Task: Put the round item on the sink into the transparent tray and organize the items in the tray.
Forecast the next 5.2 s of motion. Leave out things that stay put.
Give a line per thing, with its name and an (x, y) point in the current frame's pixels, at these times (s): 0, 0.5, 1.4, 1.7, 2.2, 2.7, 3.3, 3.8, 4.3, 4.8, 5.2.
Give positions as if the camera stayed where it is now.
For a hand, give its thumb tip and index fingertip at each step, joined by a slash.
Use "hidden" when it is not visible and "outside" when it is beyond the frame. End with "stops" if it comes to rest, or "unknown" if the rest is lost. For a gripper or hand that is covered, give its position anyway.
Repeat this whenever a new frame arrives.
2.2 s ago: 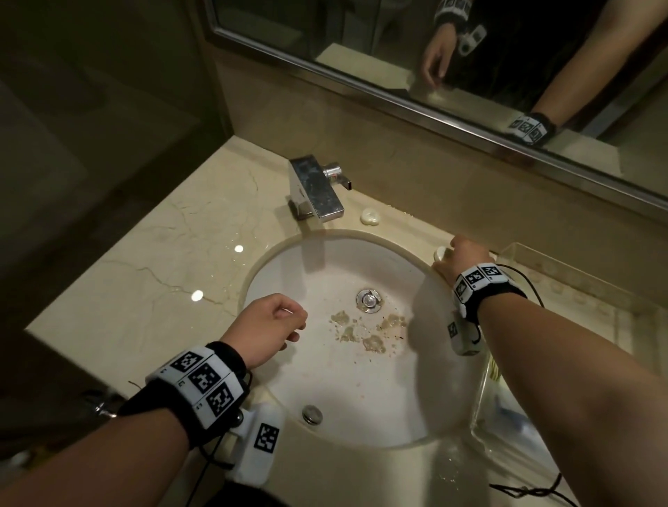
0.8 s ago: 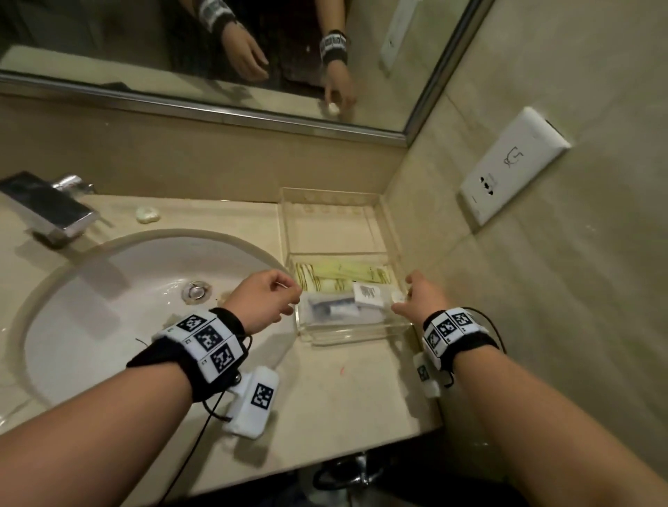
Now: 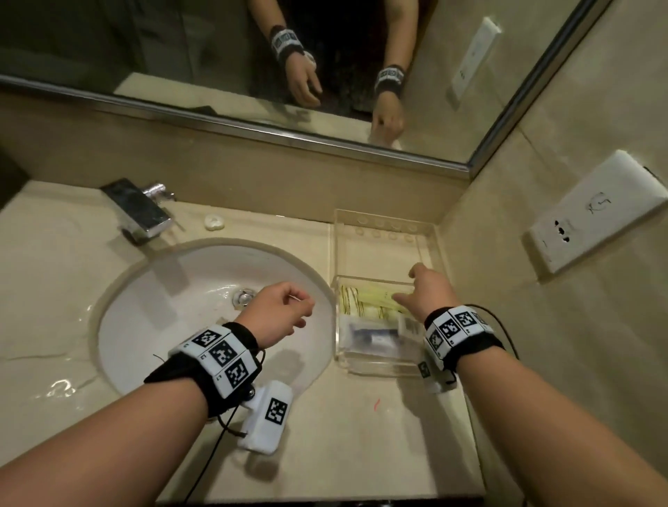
small round white soap: (214, 223) (214, 223) (211, 217) (225, 226) (390, 296) (428, 305) hidden hidden (425, 309) stops
left hand: (312, 297)/(311, 300) (171, 284)/(171, 288) (104, 309)/(105, 312) (157, 281)/(159, 285) (333, 290)/(332, 293) (364, 298)/(364, 302) (350, 297)/(348, 301) (360, 350)/(346, 300) (343, 356)/(343, 330) (342, 352)/(360, 329) (359, 366)/(367, 337)
right hand: (392, 295)/(410, 278) (228, 244)/(245, 229) (198, 227)/(216, 216) (208, 230)/(228, 216) (375, 298)/(393, 298) (417, 310)/(432, 310) (412, 301)/(427, 302) (408, 352)/(419, 294) (420, 372)/(423, 330) (401, 371)/(402, 325) (390, 377)/(394, 333)

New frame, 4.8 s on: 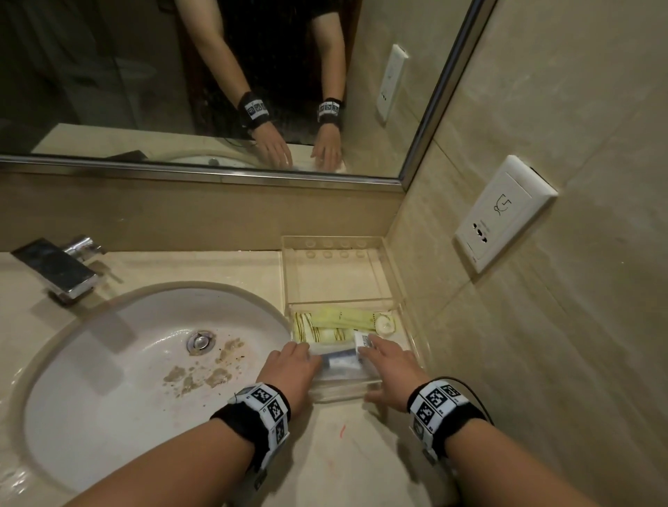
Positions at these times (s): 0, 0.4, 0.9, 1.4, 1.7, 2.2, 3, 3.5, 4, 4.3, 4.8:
left hand: (301, 384)/(318, 356) (321, 395)/(327, 363) (345, 361)/(333, 323) (339, 344)/(324, 314) (331, 328)/(324, 307) (337, 344)/(325, 328) (346, 385)/(340, 350) (331, 388)/(340, 347) (336, 394)/(323, 340) (340, 389)/(332, 324) (327, 408)/(338, 328)
right hand: (362, 393)/(359, 344) (352, 401)/(353, 354) (336, 334)/(343, 318) (339, 335)/(342, 319) (339, 334)/(344, 317) (343, 339)/(347, 319) (350, 371)/(356, 347) (338, 379)/(343, 345) (350, 381)/(355, 335) (333, 380)/(340, 327) (365, 410)/(347, 332)

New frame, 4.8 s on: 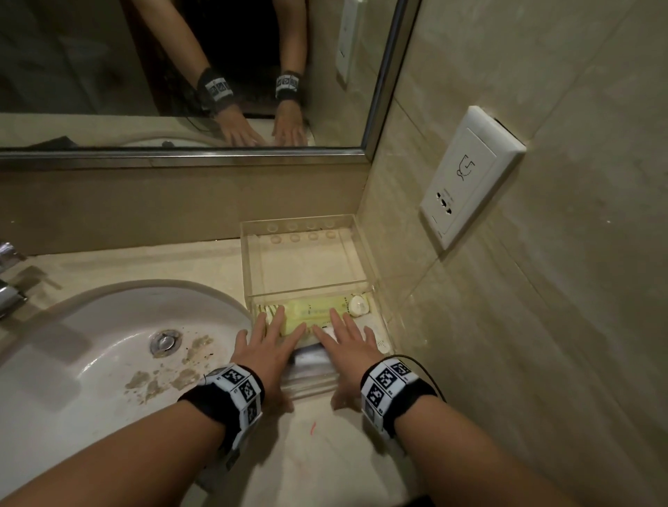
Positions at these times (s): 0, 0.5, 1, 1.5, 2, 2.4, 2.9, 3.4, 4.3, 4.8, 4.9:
transparent plastic tray: (318, 341) (318, 341) (318, 341) (318, 341) (318, 342) (318, 343) (317, 337) (314, 324) (310, 314) (309, 308) (309, 308)
frosted packet with dark toiletry item and white label: (311, 358) (308, 348) (309, 343) (308, 351) (290, 352) stops
left hand: (293, 407)/(302, 320) (282, 394)/(306, 323) (275, 417)/(290, 374) (281, 436)/(288, 402) (260, 357)/(248, 355) (254, 365)/(259, 375) (253, 357)/(257, 371) (263, 347)/(263, 348) (274, 370)/(283, 290) (277, 360)/(274, 286) (277, 360)/(273, 287)
right hand: (337, 404)/(314, 323) (350, 385)/(316, 316) (349, 386)/(339, 362) (345, 396)/(341, 382) (371, 352)/(379, 345) (374, 357)/(387, 343) (374, 352)/(386, 339) (348, 341)/(373, 315) (336, 360)/(320, 289) (331, 351)/(326, 283) (331, 351)/(326, 283)

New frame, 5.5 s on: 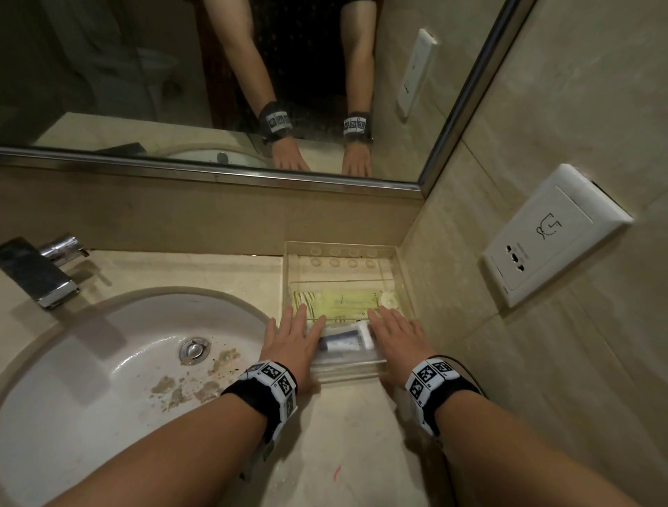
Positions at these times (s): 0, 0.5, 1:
transparent plastic tray: (344, 330) (343, 317) (343, 287)
left hand: (321, 384)/(323, 312) (313, 359)/(318, 310) (290, 348)/(309, 325)
right hand: (387, 365)/(368, 306) (373, 362)/(368, 309) (378, 322)/(365, 300)

